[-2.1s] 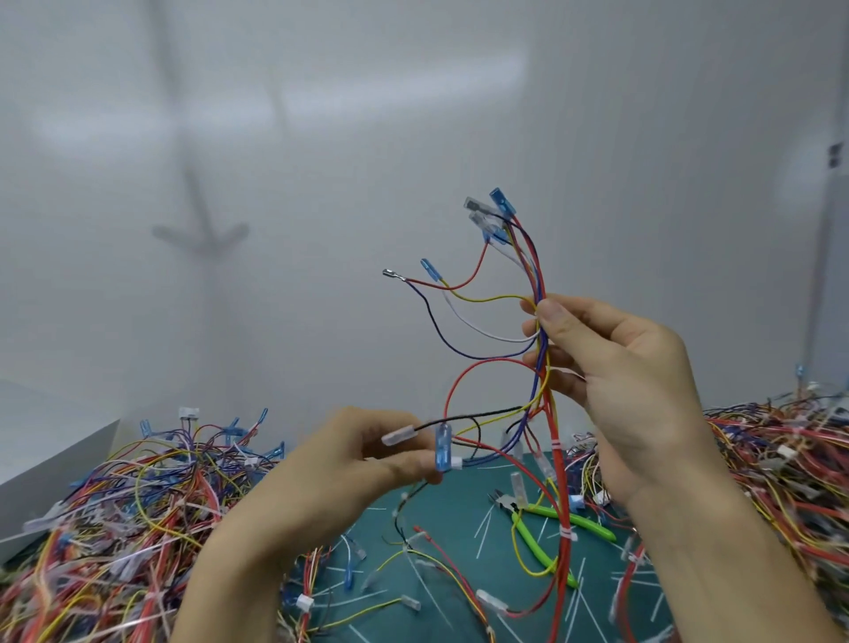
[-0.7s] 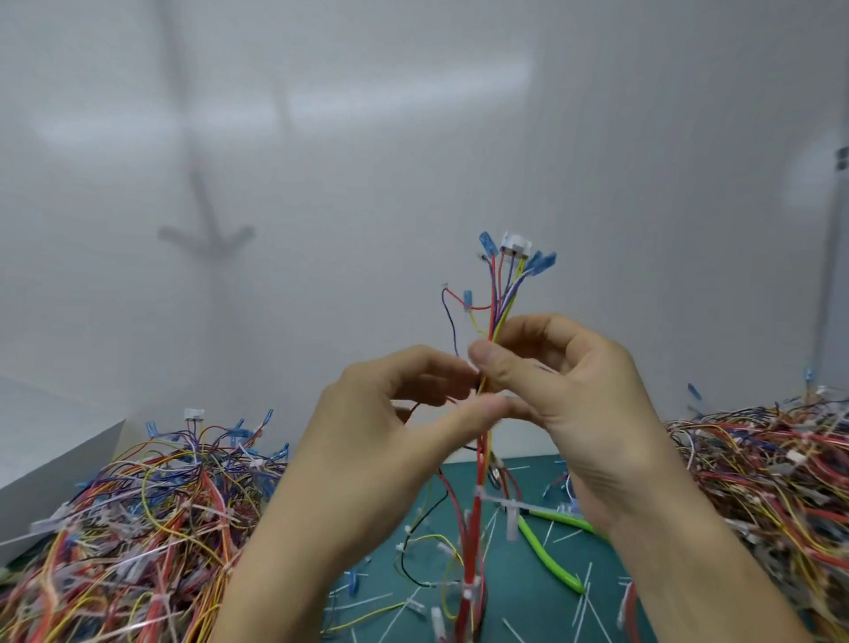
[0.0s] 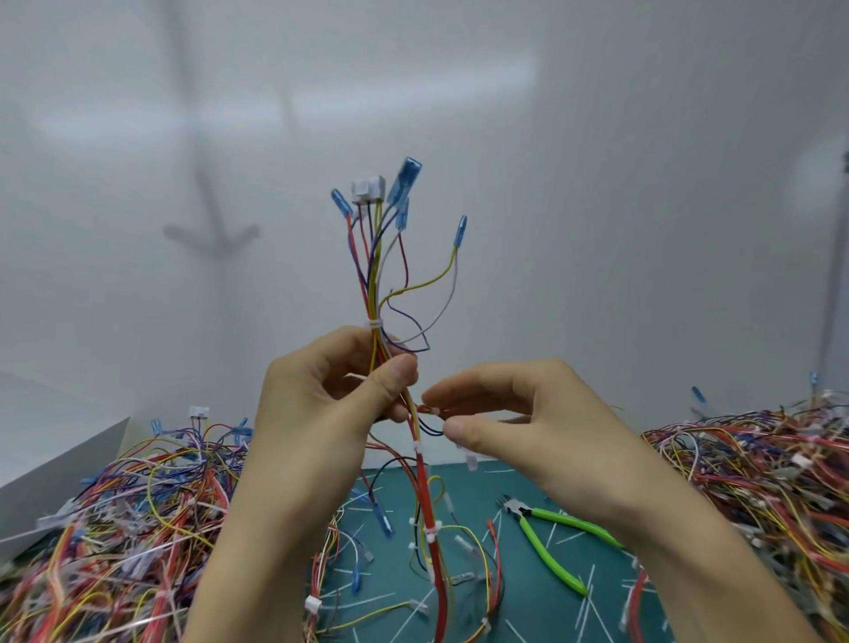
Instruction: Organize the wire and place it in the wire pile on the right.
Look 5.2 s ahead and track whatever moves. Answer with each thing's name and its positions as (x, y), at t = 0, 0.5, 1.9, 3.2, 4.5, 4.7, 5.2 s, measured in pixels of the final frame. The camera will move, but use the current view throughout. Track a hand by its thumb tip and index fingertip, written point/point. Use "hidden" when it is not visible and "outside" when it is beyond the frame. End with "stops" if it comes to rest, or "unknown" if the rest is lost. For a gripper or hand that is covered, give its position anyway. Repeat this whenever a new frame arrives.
multicolored wire harness: (418, 444) (434, 432) (420, 428) (490, 428) (534, 392) stops
left hand: (410, 363)/(416, 362) (420, 349)/(431, 336) (416, 345)/(416, 309) (466, 368)/(463, 346) (401, 361)/(420, 365) (409, 353)/(430, 360) (413, 351)/(432, 358)
right hand: (441, 424)/(419, 401) (455, 397)/(449, 391) (452, 386)/(444, 383) (460, 370)/(455, 367) (538, 341)/(519, 333) stops

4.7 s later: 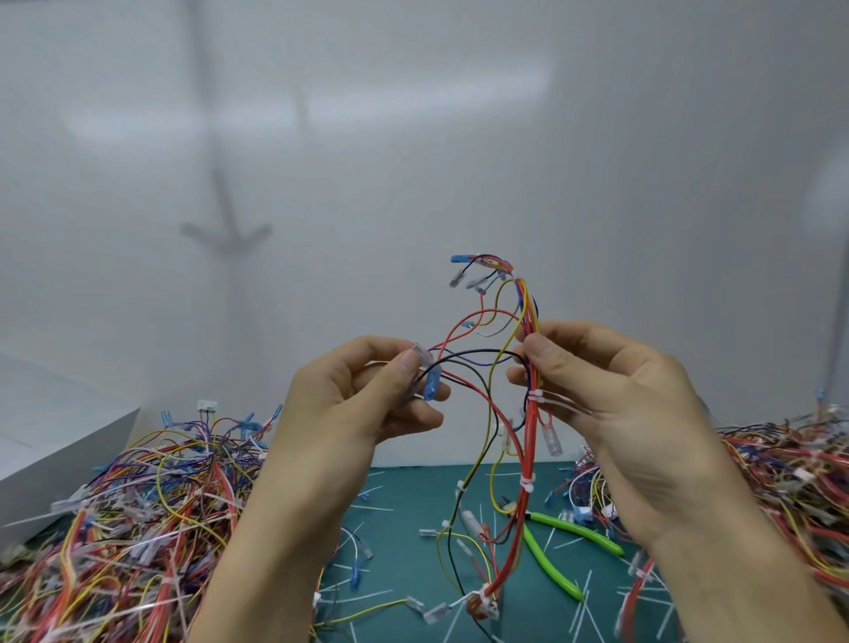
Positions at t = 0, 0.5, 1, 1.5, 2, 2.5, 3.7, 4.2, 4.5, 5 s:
multicolored wire harness: (533, 395) (532, 398) (531, 400) (528, 402) (530, 397) (550, 382) (456, 438) (430, 438) (421, 430) (417, 409)
green-handled wire cutters: (549, 536) (549, 536) (549, 536) (549, 536) (549, 536) (549, 536) (549, 536) (528, 531) (515, 475) (467, 446)
left hand: (413, 355)/(433, 363) (417, 353)/(435, 361) (417, 354)/(432, 361) (416, 355)/(431, 361) (407, 354)/(429, 367) (542, 437)/(531, 431) (475, 401)/(485, 419) (433, 390)/(453, 400) (418, 388)/(430, 388) (409, 378)/(411, 375)
right hand: (537, 350)/(517, 341) (535, 351)/(517, 342) (532, 352)/(515, 341) (528, 354)/(510, 338) (534, 350)/(516, 338) (564, 333)/(552, 321) (510, 391)/(499, 407) (520, 541)/(538, 521) (509, 476)/(513, 488) (459, 420)/(445, 444)

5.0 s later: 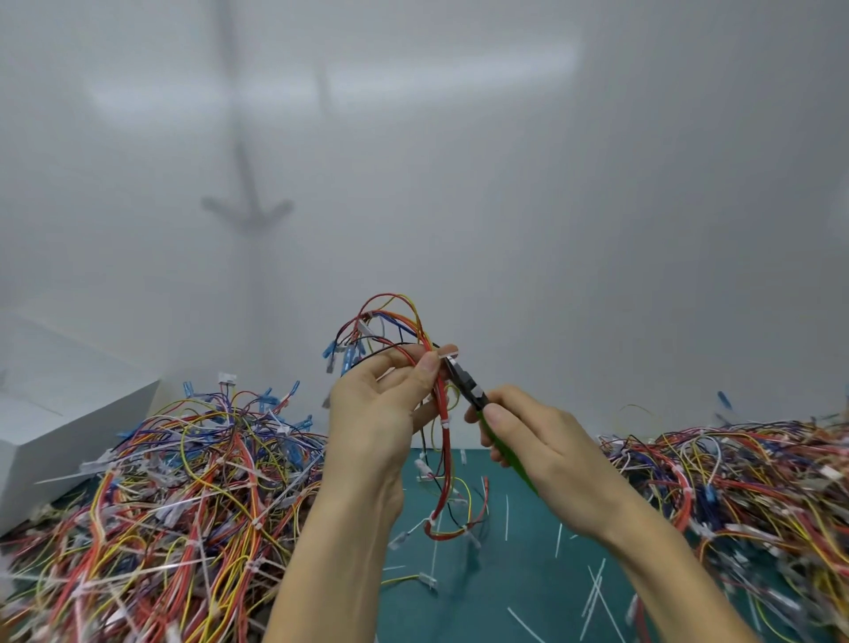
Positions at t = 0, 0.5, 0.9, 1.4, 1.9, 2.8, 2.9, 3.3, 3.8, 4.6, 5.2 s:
multicolored wire harness: (440, 387) (438, 382) (438, 385) (429, 390) (444, 398) (539, 396) (548, 395) (575, 375) (571, 365) (583, 363) (571, 408)
green-handled wire cutters: (494, 424) (488, 413) (492, 416) (529, 434) (551, 527) (549, 539) stops
left hand: (433, 356)/(435, 353) (429, 348)/(431, 344) (436, 354)/(434, 348) (429, 371)/(434, 363) (448, 382)/(457, 375) (485, 389)/(488, 394) (455, 374)/(462, 379) (419, 526)/(451, 509) (443, 530)/(441, 524) (429, 469)/(448, 499) (419, 453)/(414, 435)
right hand: (483, 400)/(468, 424) (484, 398)/(468, 423) (489, 398)/(482, 435) (513, 429)/(527, 452) (506, 504)/(528, 501) (548, 315)/(537, 311) (556, 311)/(545, 304) (607, 297)/(604, 284) (619, 304)/(620, 286) (631, 299)/(632, 281) (581, 345)/(570, 341)

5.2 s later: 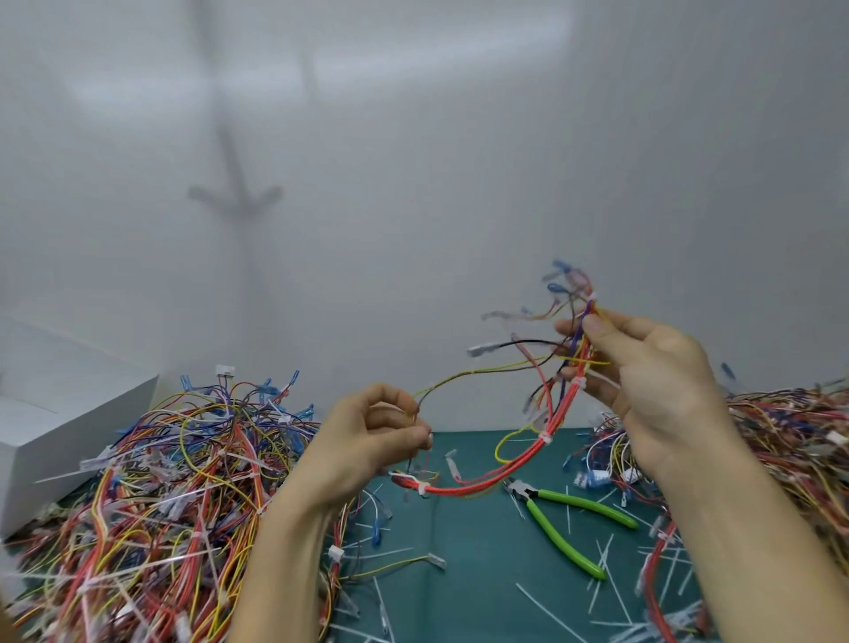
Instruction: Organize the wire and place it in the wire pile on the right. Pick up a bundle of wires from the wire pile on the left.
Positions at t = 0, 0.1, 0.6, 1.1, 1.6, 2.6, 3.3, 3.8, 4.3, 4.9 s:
multicolored wire harness: (574, 384) (553, 411) (536, 517) (536, 515) (526, 517) (530, 528) (525, 517) (524, 519) (524, 523) (548, 486)
green-handled wire cutters: (557, 513) (557, 513) (557, 513) (551, 514) (546, 465) (462, 468) (491, 443) (553, 495) (582, 508) (582, 508)
left hand: (422, 436)/(416, 419) (414, 425)/(408, 412) (421, 416)/(416, 418) (410, 424)/(419, 415) (416, 424)/(423, 421) (408, 419)/(413, 416) (401, 434)/(406, 425) (407, 449)/(423, 444) (440, 500)/(452, 499) (423, 457)/(452, 440)
right hand: (583, 320)/(572, 315) (554, 353)/(542, 350) (518, 454)/(523, 472) (548, 529)/(570, 508) (554, 455)/(573, 467) (468, 432)/(467, 470) (504, 413)/(503, 450) (545, 501)/(570, 472) (506, 489)/(526, 505) (520, 411)/(521, 417)

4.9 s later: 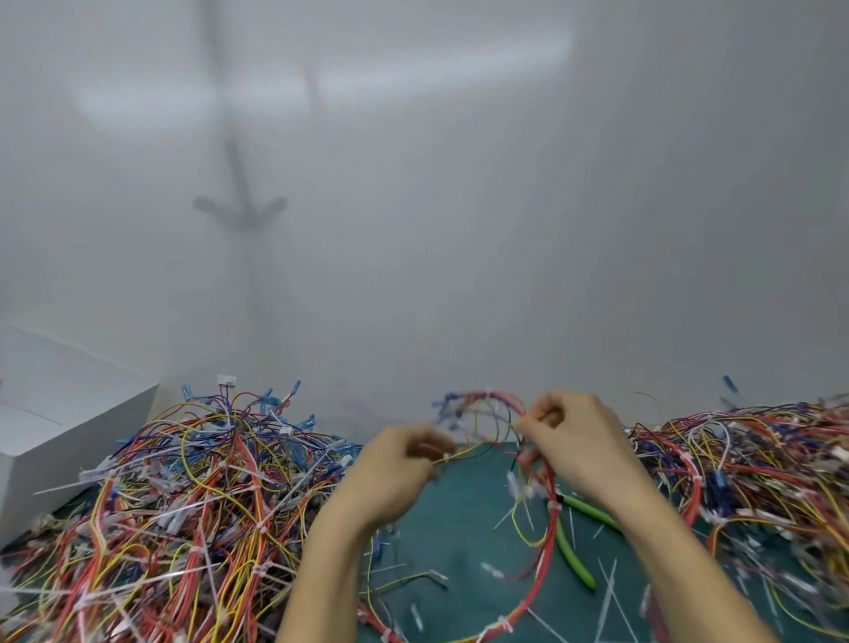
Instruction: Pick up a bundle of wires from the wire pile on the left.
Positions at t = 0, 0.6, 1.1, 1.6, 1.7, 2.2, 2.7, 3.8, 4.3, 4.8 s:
multicolored wire harness: (552, 501) (503, 465) (523, 452) (543, 432) (547, 426) (553, 418) (546, 415) (579, 442) (585, 467) (599, 465)
left hand: (425, 470)/(455, 453) (438, 351)/(446, 365) (487, 368)/(485, 377) (451, 361)/(440, 340) (449, 349)/(438, 347) (399, 329)/(395, 320) (393, 308)/(400, 298) (445, 340)/(459, 337) (467, 373)/(493, 362) (426, 370)/(434, 351)
right hand: (524, 425)/(525, 430) (459, 442)/(477, 428) (469, 389)/(478, 365) (521, 335)/(524, 328) (532, 329)/(535, 325) (550, 326)/(543, 314) (546, 323)/(535, 316) (560, 336)/(552, 324) (561, 345)/(558, 322) (575, 338)/(575, 323)

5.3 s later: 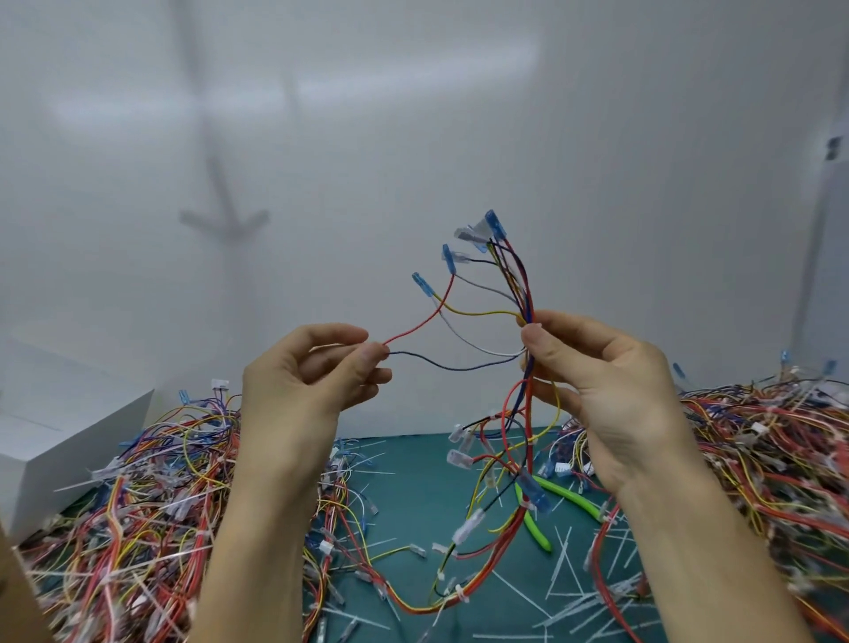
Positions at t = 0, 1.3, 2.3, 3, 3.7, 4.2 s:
multicolored wire harness: (528, 431) (496, 454) (462, 418) (477, 397) (514, 365) (531, 359)
left hand: (379, 348)/(366, 335) (502, 389)/(521, 372) (432, 346)/(449, 346) (415, 345)/(429, 343) (451, 423)/(465, 435) (411, 390)/(415, 393)
right hand: (528, 332)/(522, 322) (468, 356)/(481, 341) (452, 402)/(447, 401) (476, 369)/(462, 369) (525, 336)/(504, 332) (543, 329)/(523, 324)

